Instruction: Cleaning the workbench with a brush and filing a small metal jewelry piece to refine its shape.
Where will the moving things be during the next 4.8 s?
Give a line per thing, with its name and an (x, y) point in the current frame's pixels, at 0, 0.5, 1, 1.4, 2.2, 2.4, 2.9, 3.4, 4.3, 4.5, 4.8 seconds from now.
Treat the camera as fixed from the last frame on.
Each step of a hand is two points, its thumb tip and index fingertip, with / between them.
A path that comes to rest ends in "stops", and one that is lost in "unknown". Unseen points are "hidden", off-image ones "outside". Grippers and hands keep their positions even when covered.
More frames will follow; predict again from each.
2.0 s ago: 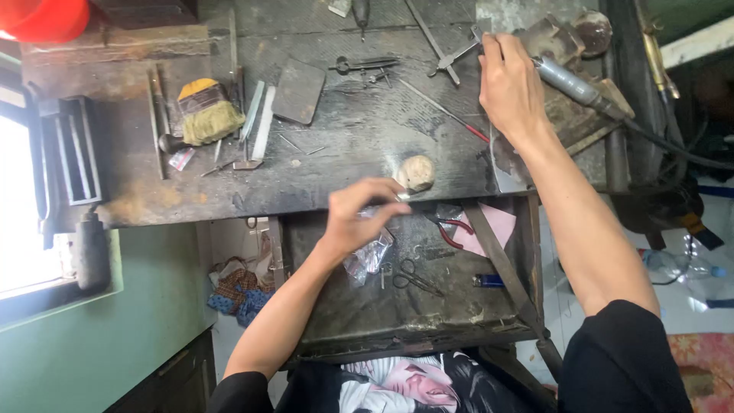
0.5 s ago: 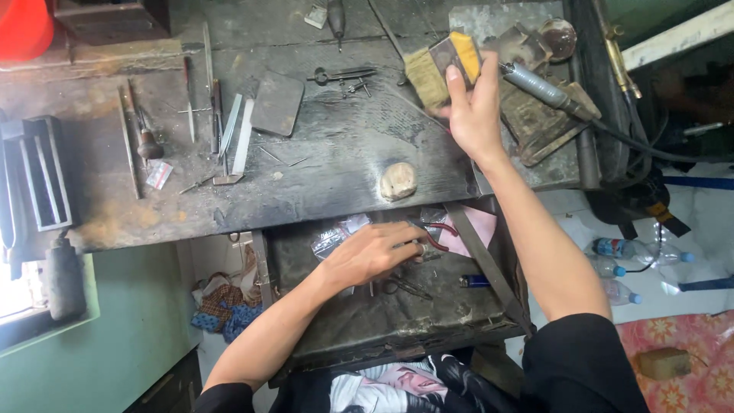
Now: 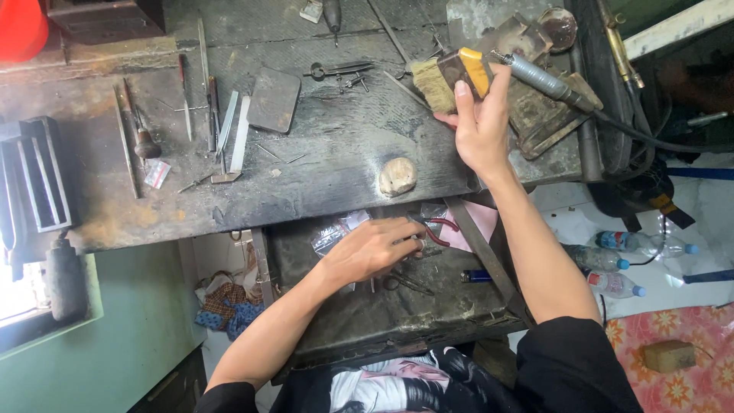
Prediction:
wide brush with yellow handle: (452, 78) (419, 98) (373, 115) (350, 148) hidden hidden hidden (350, 186) (348, 157) (344, 157) (341, 168)
left hand: (416, 246)/(414, 245) (414, 247)/(415, 246) (421, 248)/(415, 249) (409, 244)/(410, 247) (389, 247)/(389, 247) (387, 244)/(383, 242) (390, 245)/(387, 243) (388, 251)/(387, 249) (387, 243)/(385, 241) (389, 244)/(389, 242) (390, 248)/(392, 247)
right hand: (461, 84)/(474, 73) (430, 108)/(436, 91) (399, 137)/(379, 123) (375, 148)/(341, 147) (351, 186)/(340, 163) (362, 198)/(345, 177) (382, 217)/(349, 184) (366, 216)/(338, 188) (365, 195)/(334, 148) (370, 201)/(336, 159) (365, 167)/(322, 135)

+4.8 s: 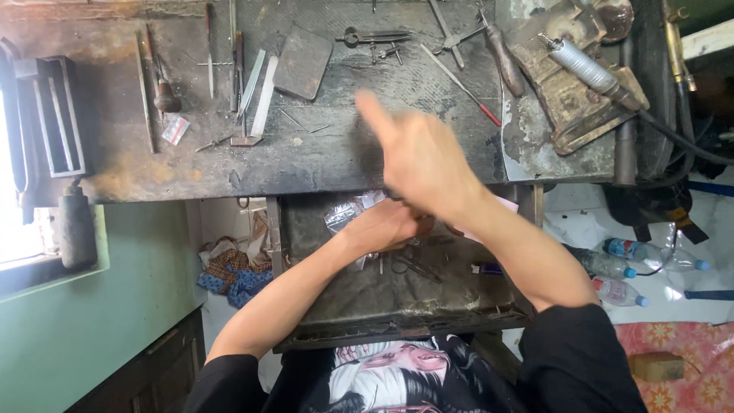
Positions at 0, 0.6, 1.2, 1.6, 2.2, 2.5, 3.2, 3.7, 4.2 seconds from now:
wide brush with yellow handle: (375, 144) (364, 167) (364, 189) (353, 178) (358, 203) (401, 211) (435, 153) (436, 159) (455, 197)
left hand: (408, 232)/(411, 231) (402, 230)/(408, 226) (427, 252)/(424, 244) (425, 250)/(420, 246) (407, 237)/(405, 235) (411, 230)/(411, 230) (432, 243)/(440, 244) (425, 245)/(441, 244) (427, 235)/(435, 238)
right hand: (401, 145)/(361, 106) (392, 197)/(382, 188) (398, 196)/(383, 191) (375, 177)/(356, 182) (385, 192)/(361, 200) (444, 213)/(396, 203) (449, 168)/(423, 160) (460, 183)/(424, 172) (475, 210)/(447, 196)

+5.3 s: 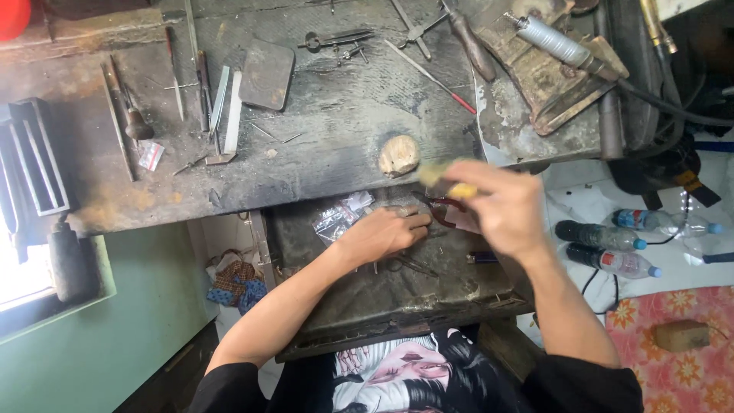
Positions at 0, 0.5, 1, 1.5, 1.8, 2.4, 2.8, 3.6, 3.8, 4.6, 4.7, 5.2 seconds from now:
wide brush with yellow handle: (447, 181) (376, 200) (342, 131) (350, 176) (350, 175) (333, 146) (332, 187) (379, 242) (372, 220) (347, 230) (339, 276) (415, 229)
left hand: (414, 233)/(419, 235) (408, 235)/(407, 240) (404, 227)/(408, 233) (402, 221)/(396, 230) (398, 236)/(397, 242) (401, 236)/(409, 240) (405, 231)/(405, 233) (397, 223)/(411, 209) (402, 243)/(414, 241) (417, 253)/(432, 209) (421, 253)/(434, 201) (380, 240)/(392, 230)
right hand: (469, 194)/(447, 181) (395, 213)/(371, 191) (352, 161)/(359, 147) (362, 205)/(374, 200) (366, 215)/(351, 189) (361, 156)/(347, 152) (368, 201)/(348, 189) (382, 240)/(362, 207) (381, 229)/(366, 191) (361, 243)/(349, 217) (354, 272)/(336, 260) (427, 233)/(417, 205)

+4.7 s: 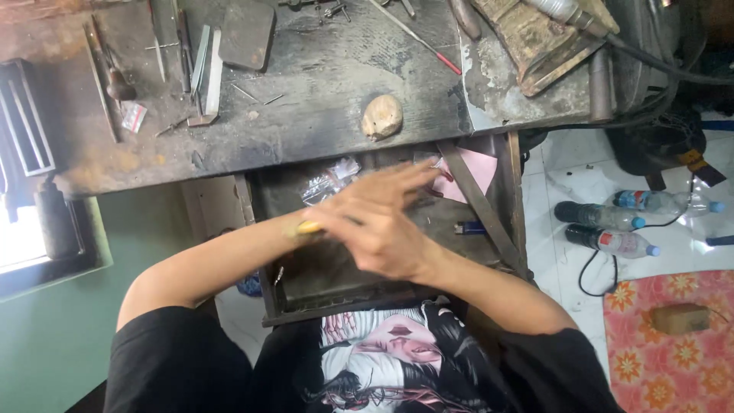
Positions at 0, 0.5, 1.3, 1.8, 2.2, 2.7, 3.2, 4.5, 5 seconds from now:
wide brush with yellow handle: (310, 227) (392, 185) (346, 179) (372, 183) (392, 176) (388, 189) (380, 171) (391, 180) (392, 193)
left hand: (402, 215)/(417, 163) (365, 205)/(377, 196) (370, 217)/(376, 221) (351, 235)/(381, 240) (363, 228)/(382, 233) (355, 222)/(380, 226) (360, 228)/(379, 235) (374, 192)/(360, 180) (357, 171)/(359, 176)
right hand: (326, 225)/(307, 211) (404, 190)/(394, 160) (354, 184)/(345, 154) (392, 183)/(382, 163) (400, 183)/(404, 153) (400, 194)/(395, 170) (392, 182)/(393, 154) (402, 190)/(406, 167) (390, 202)/(406, 180)

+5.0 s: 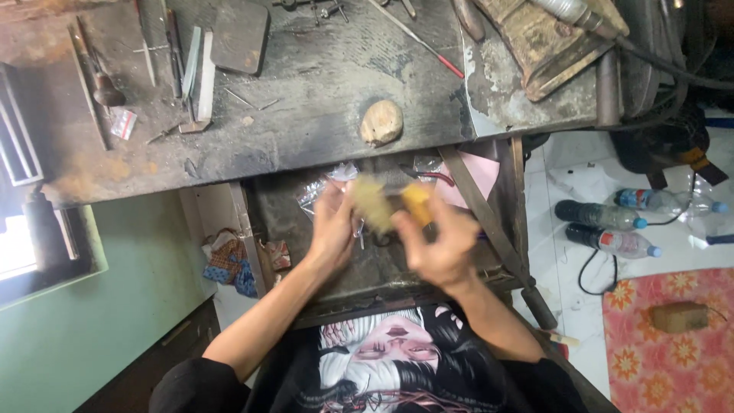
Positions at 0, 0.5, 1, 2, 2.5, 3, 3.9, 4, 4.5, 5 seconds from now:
wide brush with yellow handle: (392, 203) (414, 181) (408, 187) (397, 184) (406, 176) (483, 91) outside outside outside outside
small silver ring: hidden (358, 191) (359, 196) (362, 184) (357, 178) (349, 167) (324, 152) (319, 150) (310, 138) (346, 130)
left hand: (356, 177)/(358, 183) (356, 195)/(364, 188) (356, 193)/(357, 202) (367, 192)/(351, 178) (368, 188)/(348, 161) (354, 178)/(336, 156) (323, 159)/(322, 144) (312, 151)/(317, 139) (302, 142)/(311, 121) (336, 134)/(350, 116)
right hand: (390, 212)/(406, 190) (416, 192)/(431, 173) (414, 196)/(422, 175) (410, 193)/(420, 164) (416, 189)/(433, 159) (486, 105)/(530, 81) outside outside outside (387, 121)/(382, 103)

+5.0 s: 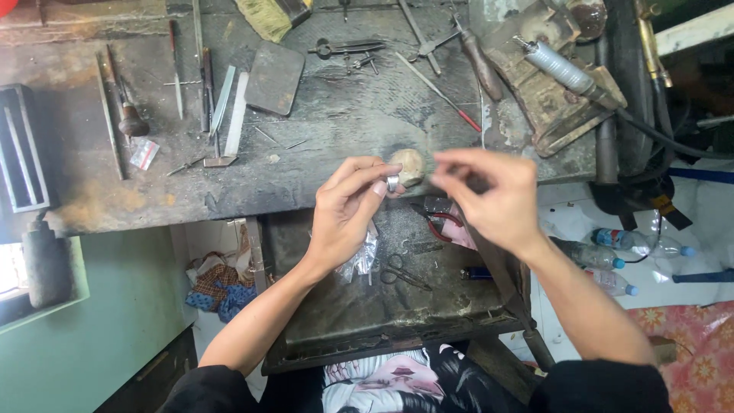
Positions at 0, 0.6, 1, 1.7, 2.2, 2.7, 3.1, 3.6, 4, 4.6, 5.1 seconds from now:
small silver ring: (392, 181) (410, 172) (433, 159) (429, 156) (430, 155) (428, 154) (427, 155) (427, 155) (427, 155) hidden hidden
large flat metal file: (495, 257) (491, 245) (485, 238) (463, 221) (462, 224) (448, 217) (439, 176) (417, 82) (433, 87) (444, 193) (415, 69)
left hand: (382, 184)/(396, 169) (408, 179)/(404, 162) (432, 169)/(430, 142) (423, 163)/(424, 148) (425, 160)/(421, 159) (424, 160)/(417, 161) (421, 159)/(414, 162) (422, 160)/(415, 158) (423, 161)/(416, 160) (422, 159)/(417, 162) (418, 164)/(412, 163)
right hand: (430, 175)/(430, 160) (486, 262)/(493, 244) (489, 266)/(489, 242) (461, 263)/(472, 244) (461, 288)/(472, 266) (462, 292)/(462, 271) (454, 255)/(456, 233) (432, 172)/(429, 155) (445, 177)/(442, 158) (461, 270)/(465, 245) (429, 159)/(428, 141)

